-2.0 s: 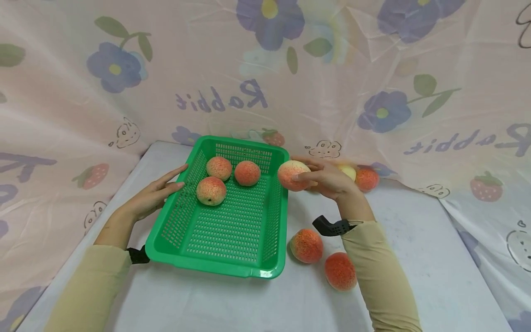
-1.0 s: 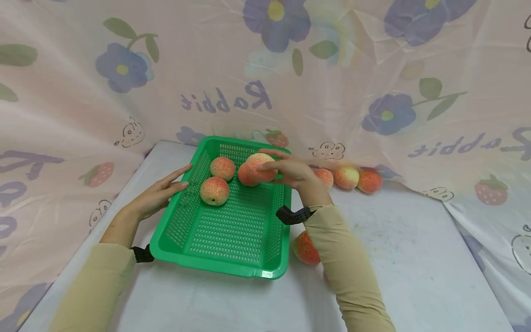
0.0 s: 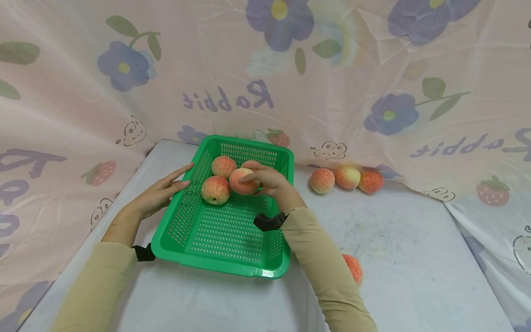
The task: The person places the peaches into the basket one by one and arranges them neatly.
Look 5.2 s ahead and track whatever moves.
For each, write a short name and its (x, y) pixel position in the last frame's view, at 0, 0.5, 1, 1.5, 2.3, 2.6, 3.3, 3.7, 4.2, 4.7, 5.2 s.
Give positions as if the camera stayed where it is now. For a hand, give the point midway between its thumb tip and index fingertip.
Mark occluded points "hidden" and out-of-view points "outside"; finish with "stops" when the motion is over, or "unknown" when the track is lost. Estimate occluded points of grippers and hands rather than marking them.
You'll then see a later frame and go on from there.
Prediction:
pale yellow and pink peach: (244, 182) (242, 187) (243, 193) (244, 194) (243, 199) stops
right hand: (242, 174) (242, 180) (245, 183) (247, 181) (265, 175) (279, 172) (304, 174) (316, 171) (329, 168) (334, 169) (333, 170)

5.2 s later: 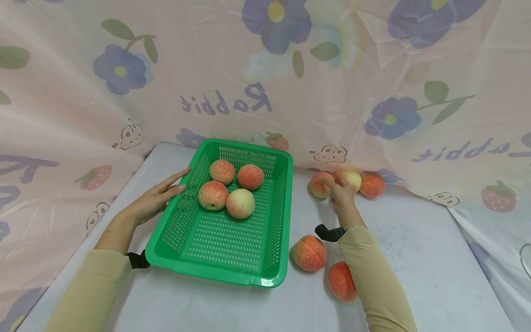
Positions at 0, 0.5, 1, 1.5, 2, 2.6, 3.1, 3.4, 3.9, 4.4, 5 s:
speckled pink peach: (321, 185) (322, 184) (322, 184) (318, 187) (309, 185) (308, 175) (305, 168) (298, 163) (280, 163) (266, 169) (249, 177)
right hand: (333, 174) (330, 176) (330, 178) (325, 180) (316, 178) (316, 168) (313, 158) (306, 153) (288, 154) (274, 158) (253, 168)

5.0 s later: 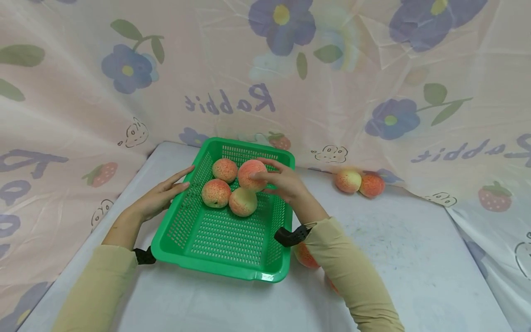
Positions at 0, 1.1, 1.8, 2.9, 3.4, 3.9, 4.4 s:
speckled pink peach: (253, 175) (217, 197) (208, 212) (206, 220) stops
right hand: (256, 167) (219, 190) (205, 203) (203, 213) (210, 202) (225, 195) (247, 196)

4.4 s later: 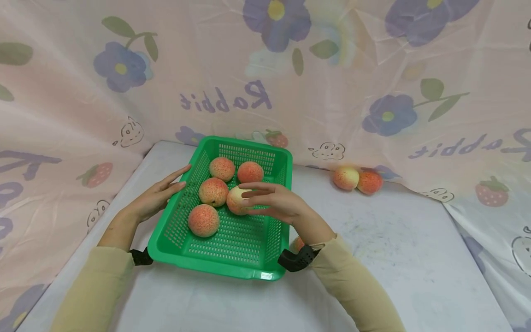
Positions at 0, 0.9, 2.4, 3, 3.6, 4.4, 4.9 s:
orange-red and yellow peach: (300, 245) (300, 245) (300, 245) (311, 246) (313, 248) (317, 234) (309, 217)
right hand: (244, 195) (278, 208) (304, 229) (307, 240) (308, 243) (311, 228) (305, 211)

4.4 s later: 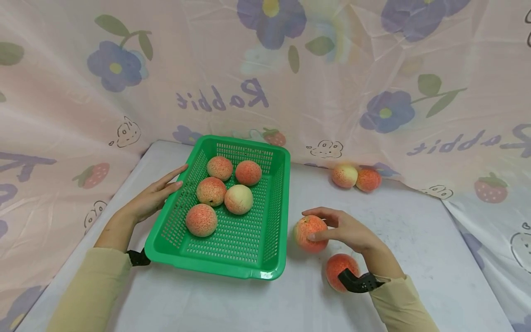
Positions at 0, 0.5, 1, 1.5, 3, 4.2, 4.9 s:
orange-red and yellow peach: (311, 233) (303, 216) (286, 203) (266, 197) (231, 216) (228, 244) (225, 244)
right hand: (309, 227) (303, 210) (285, 196) (264, 189) (225, 212) (225, 224) (246, 205)

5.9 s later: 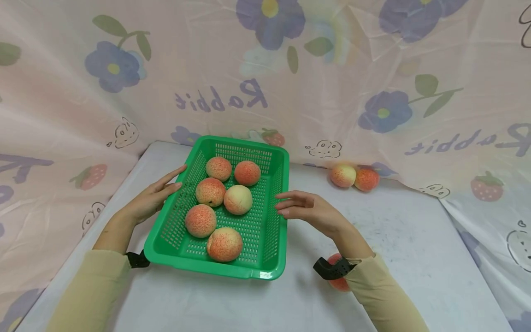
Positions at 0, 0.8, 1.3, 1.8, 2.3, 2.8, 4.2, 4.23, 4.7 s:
red peach: (339, 274) (339, 274) (339, 274) (339, 274) (339, 274) (346, 268) (321, 210) (321, 209) (309, 189)
right hand: (283, 206) (311, 220) (323, 227) (330, 243) (335, 257) (338, 266) (316, 205) (315, 203) (305, 183)

